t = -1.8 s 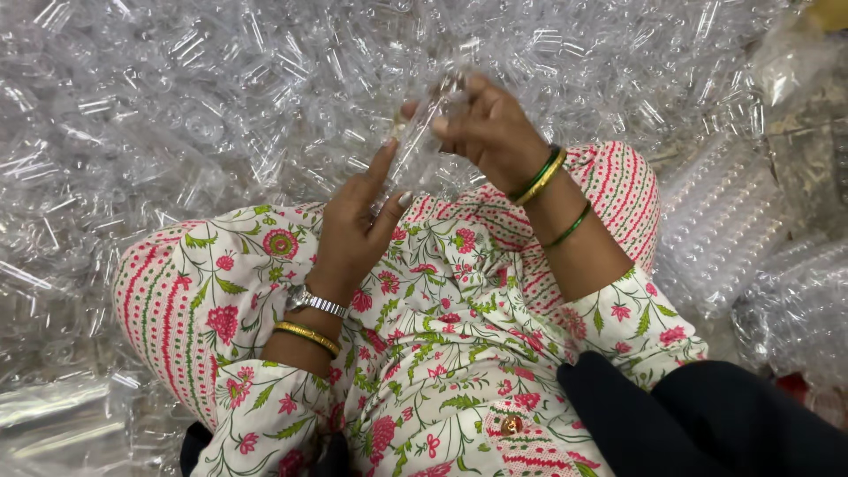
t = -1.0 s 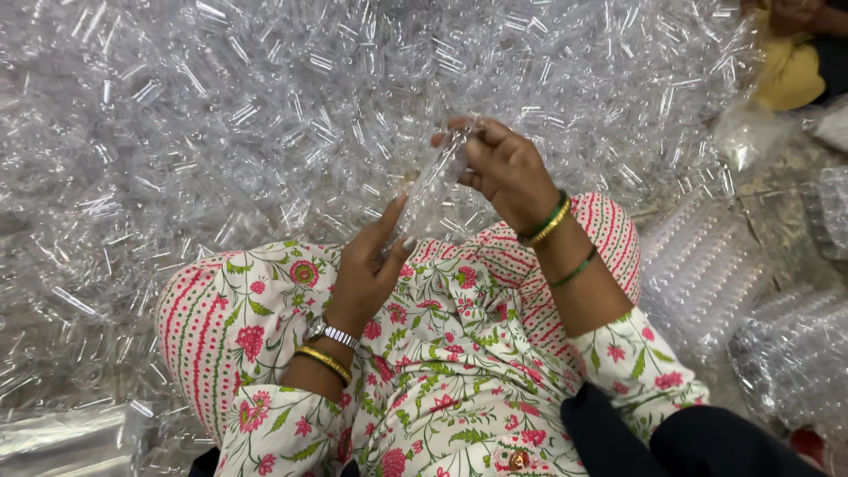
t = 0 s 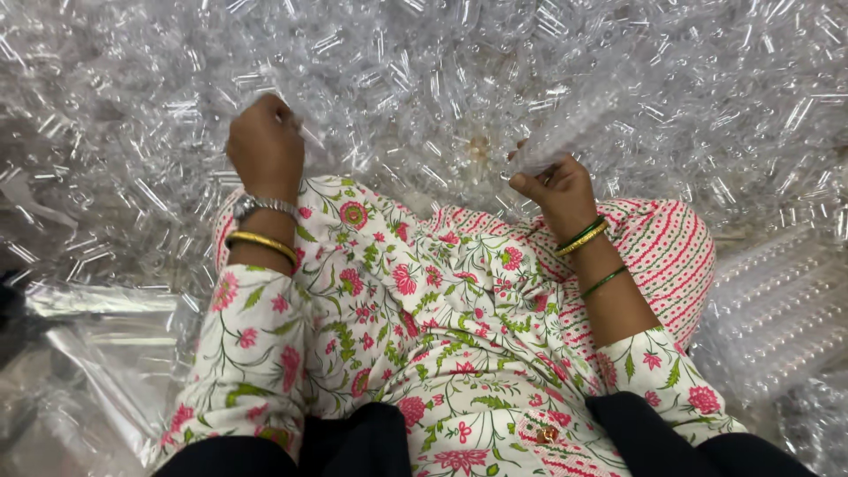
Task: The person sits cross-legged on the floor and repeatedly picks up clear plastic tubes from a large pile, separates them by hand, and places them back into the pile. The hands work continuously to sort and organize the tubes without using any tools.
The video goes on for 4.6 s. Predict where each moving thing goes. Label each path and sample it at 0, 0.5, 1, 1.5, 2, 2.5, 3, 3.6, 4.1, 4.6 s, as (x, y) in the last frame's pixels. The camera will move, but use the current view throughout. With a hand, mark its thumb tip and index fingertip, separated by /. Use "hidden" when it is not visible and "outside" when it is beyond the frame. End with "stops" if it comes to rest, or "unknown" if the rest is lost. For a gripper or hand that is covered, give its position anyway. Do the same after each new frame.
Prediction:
stack of clear plastic tubes: (576, 126) (711, 113) (761, 150) (802, 120) (825, 110) (708, 147) (781, 101) (653, 125) (601, 199) (601, 168)
clear plastic bag: (318, 148) (527, 189) (488, 179) (545, 164) (525, 168) (491, 258) (482, 219) (419, 176) (499, 176) (500, 142)
left hand: (290, 113)/(285, 111) (494, 175)/(484, 121) (477, 157)/(474, 132) (490, 225)/(485, 208) (422, 152)/(396, 165) (480, 279)/(468, 237) (407, 212)/(413, 215) (290, 122)/(281, 164) (509, 258)/(520, 231) (493, 251)/(500, 209)
right hand: (515, 180)/(524, 162) (593, 239)/(570, 158) (597, 295)/(561, 235) (632, 228)/(617, 176) (659, 204)/(673, 174) (572, 268)/(568, 219) (600, 216)/(600, 172) (532, 253)/(530, 207) (508, 314)/(506, 264) (530, 287)/(535, 243)

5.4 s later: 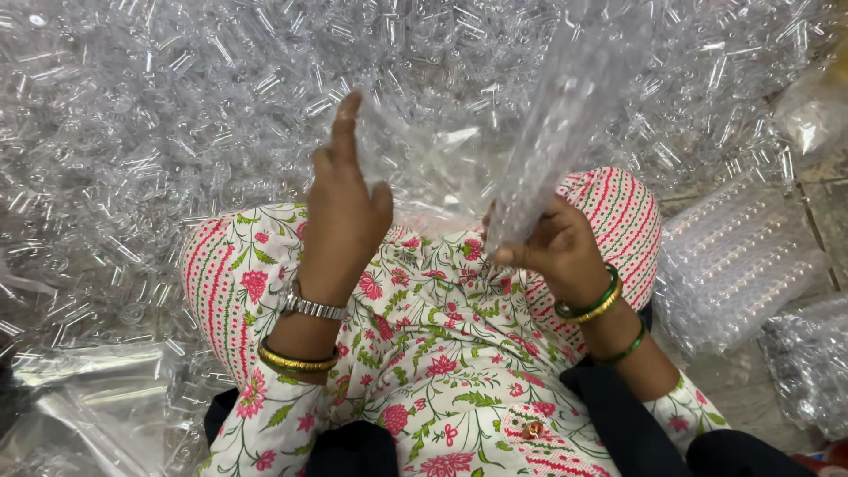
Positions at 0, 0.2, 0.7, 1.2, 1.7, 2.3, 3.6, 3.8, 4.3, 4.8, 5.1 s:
stack of clear plastic tubes: (554, 133) (555, 119) (468, 162) (447, 239) (451, 244) (418, 243) (404, 257) stops
clear plastic bag: (431, 159) (444, 138) (462, 149) (461, 240) (477, 270) (447, 275) (433, 286) stops
stack of clear plastic tubes: hidden hidden hidden hidden hidden hidden (404, 175) (401, 184) (391, 160) (403, 163) (387, 160)
left hand: (372, 194)/(345, 112) (369, 166)/(370, 67) (479, 267)/(533, 199) (475, 336)/(516, 261) (541, 397)/(597, 333) (549, 400)/(611, 340) (390, 161)/(409, 159) (392, 159)/(413, 165) (375, 141)/(396, 146) (391, 148)/(399, 145) (380, 144)/(389, 140)
right hand: (499, 256)/(499, 210) (515, 245)/(519, 199) (519, 243)/(500, 232) (459, 267)/(455, 220) (517, 300)/(501, 254) (481, 297)/(475, 246) (452, 155)/(466, 141) (441, 148)/(455, 137) (405, 149)/(401, 144) (412, 156)/(408, 166) (433, 138)/(440, 133)

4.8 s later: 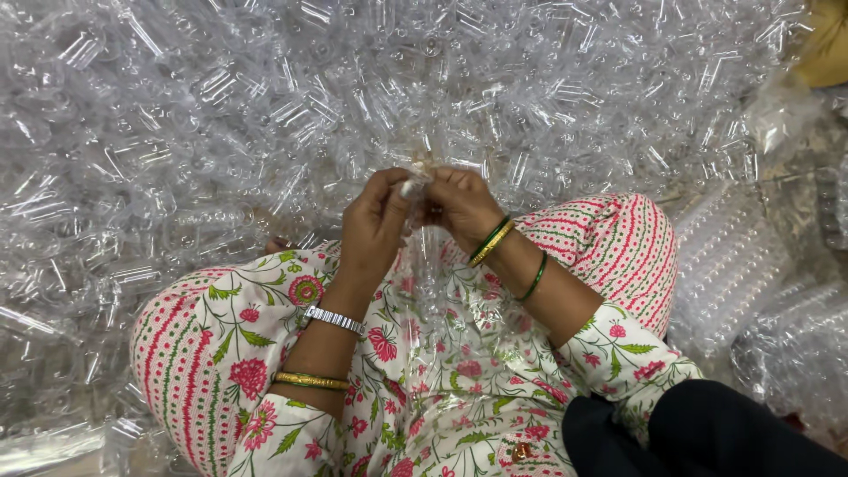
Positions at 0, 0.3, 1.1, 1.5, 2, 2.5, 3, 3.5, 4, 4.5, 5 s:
stack of clear plastic tubes: (413, 196) (393, 192) (408, 195) (408, 204) (421, 191) (392, 199) (391, 201) (409, 194) (409, 206) (414, 194) (424, 186)
left hand: (406, 186)/(409, 176) (386, 176)/(392, 166) (386, 172)/(405, 177) (395, 174)/(414, 195) (413, 190)/(415, 174) (381, 183)/(386, 177) (379, 176)/(389, 167) (397, 188)/(401, 164) (398, 186)/(411, 175) (400, 185)/(407, 158) (412, 191)/(417, 162)
right hand: (421, 185)/(413, 194) (432, 152)/(440, 145) (423, 188)/(416, 163) (469, 133)/(458, 123) (459, 155)/(446, 150) (412, 183)/(411, 194) (452, 150)/(455, 139) (485, 86)/(483, 30) (441, 122)/(447, 98) (456, 140)/(447, 147) (474, 132)/(457, 122)

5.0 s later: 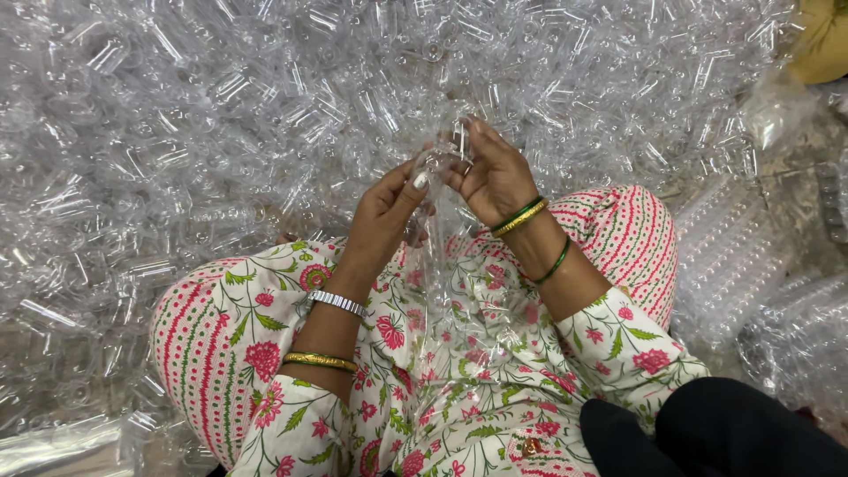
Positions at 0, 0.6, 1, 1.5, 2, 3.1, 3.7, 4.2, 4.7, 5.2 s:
stack of clear plastic tubes: (431, 179) (424, 177) (425, 183) (423, 166) (438, 157) (437, 162) (445, 154) (460, 147) (471, 160) (467, 158)
left hand: (420, 183)/(424, 157) (415, 184)/(412, 157) (417, 185)/(418, 163) (416, 180)/(416, 162) (423, 193)/(417, 165) (420, 191)/(414, 154) (418, 190)/(413, 152) (427, 198)/(426, 159) (429, 207)/(436, 172) (424, 202)/(430, 171)
right hand: (478, 126)/(461, 118) (465, 152)/(455, 127) (460, 160)/(465, 140) (481, 121)/(460, 94) (479, 109)/(474, 93) (483, 141)/(465, 133) (489, 112)/(487, 96) (523, 90)/(495, 84) (531, 103)/(507, 86) (543, 91)/(523, 86)

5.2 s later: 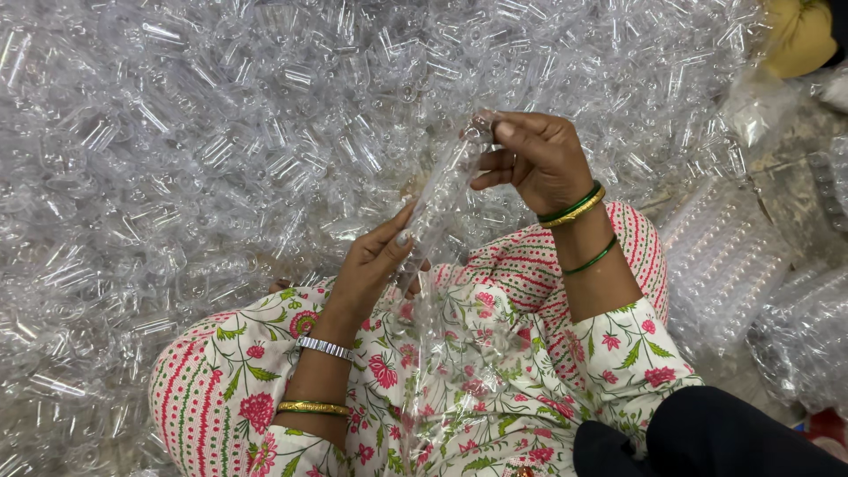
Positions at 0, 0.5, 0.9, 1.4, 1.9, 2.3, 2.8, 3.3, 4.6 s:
stack of clear plastic tubes: (424, 342) (424, 342) (424, 342) (424, 342) (424, 342) (460, 307) (463, 291) (442, 328) hidden
clear plastic bag: (460, 364) (460, 364) (460, 364) (460, 364) (463, 342) (492, 339) (485, 322) (449, 302) (432, 337)
stack of clear plastic tubes: (445, 192) (446, 189) (451, 204) (561, 248) (643, 366) (603, 354) (573, 352) (448, 302) (441, 320)
left hand: (408, 238)/(413, 207) (407, 238)/(415, 206) (396, 236)/(417, 220) (439, 409)/(412, 335) (442, 442)/(433, 413) (499, 381)/(495, 361) (477, 407)/(506, 328) (582, 426)/(584, 333) (369, 231)/(376, 228)
right hand: (508, 124)/(490, 121) (494, 116)/(493, 135) (496, 186)/(481, 152) (551, 274)/(546, 231) (668, 354)/(650, 312) (657, 360)/(643, 316) (652, 384)/(644, 332) (516, 336)/(494, 309) (424, 242)/(407, 231)

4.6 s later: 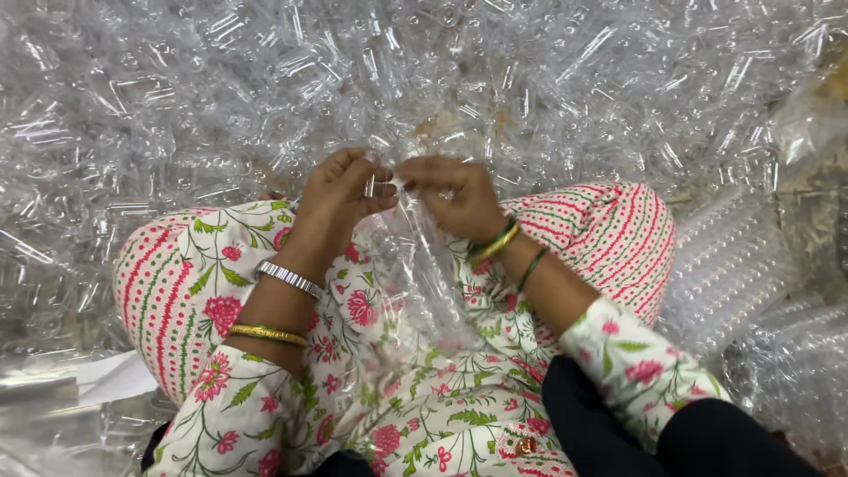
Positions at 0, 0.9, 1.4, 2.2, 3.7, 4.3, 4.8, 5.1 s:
short stack of clear plastic tubes: (380, 183) (386, 174) (377, 167) (393, 169) (392, 177) (387, 188) (381, 192) (407, 178)
left hand: (369, 162)/(378, 160) (387, 175)/(385, 165) (375, 158)/(378, 149) (394, 172)/(401, 145) (384, 157)/(393, 138) (375, 155)/(405, 154) (376, 150)/(391, 155) (395, 170)/(405, 180)
right hand: (425, 187)/(409, 171) (447, 153)/(435, 131) (444, 141)/(445, 108) (476, 94)/(460, 84) (433, 138)/(419, 146) (440, 159)/(437, 114) (444, 145)/(456, 106) (455, 156)/(461, 84)

